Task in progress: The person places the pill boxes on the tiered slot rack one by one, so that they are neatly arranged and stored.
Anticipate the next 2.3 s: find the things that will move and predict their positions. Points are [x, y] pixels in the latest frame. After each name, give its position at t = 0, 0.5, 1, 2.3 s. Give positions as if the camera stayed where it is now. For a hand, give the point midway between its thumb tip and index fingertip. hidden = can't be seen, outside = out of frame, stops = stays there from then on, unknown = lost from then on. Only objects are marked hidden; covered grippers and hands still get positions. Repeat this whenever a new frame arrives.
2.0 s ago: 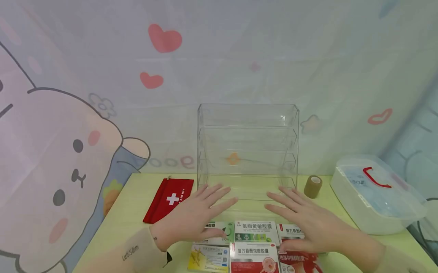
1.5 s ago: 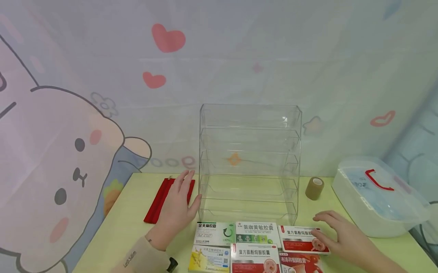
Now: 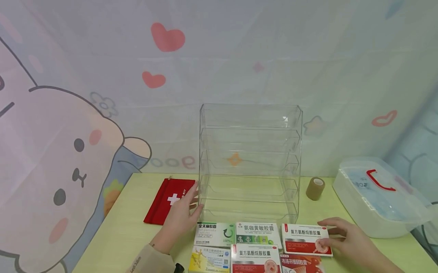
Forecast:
white and red pill box: [307, 240] [305, 229] [289, 199] [242, 119]
right hand: [310, 226] [312, 216] [299, 191] [256, 118]

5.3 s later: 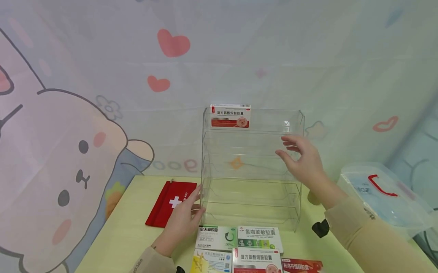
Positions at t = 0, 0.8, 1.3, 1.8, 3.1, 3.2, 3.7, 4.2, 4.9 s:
red ibuprofen box: [302, 266] [302, 266] [302, 266] [302, 266] [304, 266] [304, 266] [305, 264] [306, 245] [300, 186]
right hand: [274, 145] [282, 202] [291, 240] [300, 252] [304, 254] [304, 255] [306, 250] [304, 229] [302, 180]

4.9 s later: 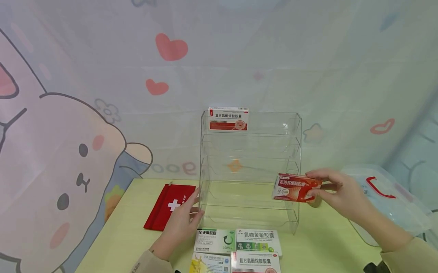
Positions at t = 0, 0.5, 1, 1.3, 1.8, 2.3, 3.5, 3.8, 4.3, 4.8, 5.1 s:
red ibuprofen box: [297, 188] [290, 150] [283, 114] [279, 103] [274, 108] [276, 118] [277, 122] stops
right hand: [300, 182] [295, 147] [289, 115] [284, 104] [279, 107] [281, 115] [279, 117] [276, 118] [263, 164] [257, 206] [258, 220]

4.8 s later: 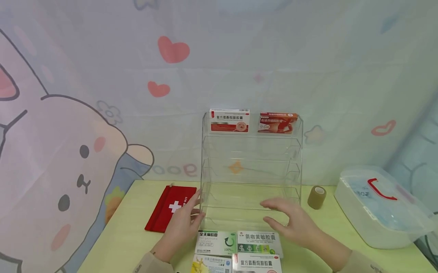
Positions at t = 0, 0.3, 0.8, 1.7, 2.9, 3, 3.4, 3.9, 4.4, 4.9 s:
white pill box with green picture strip: [259, 243] [259, 243] [259, 243] [260, 244] [262, 248] [262, 248] [262, 237] [261, 208] [251, 171] [248, 143]
right hand: [258, 208] [259, 222] [261, 232] [261, 240] [267, 237] [267, 236] [269, 225] [270, 201] [262, 170] [260, 145]

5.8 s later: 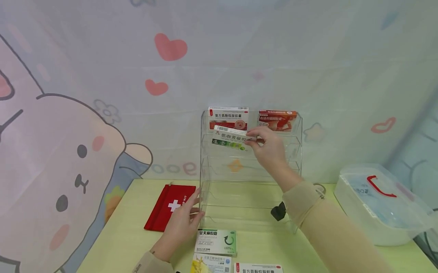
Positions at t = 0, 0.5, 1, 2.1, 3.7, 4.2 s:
right hand: [243, 139] [238, 142] [236, 141] [236, 157] [262, 257] unknown

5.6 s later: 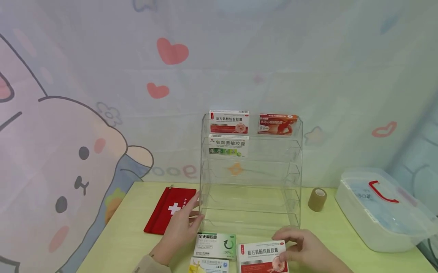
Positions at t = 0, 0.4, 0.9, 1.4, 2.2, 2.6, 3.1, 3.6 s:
white and red pill box: [264, 258] [271, 234] [278, 190] [285, 146] [279, 135] [278, 140] [275, 144] [274, 148]
right hand: [271, 241] [282, 220] [289, 186] [296, 145] [289, 133] [287, 137] [284, 140] [283, 142]

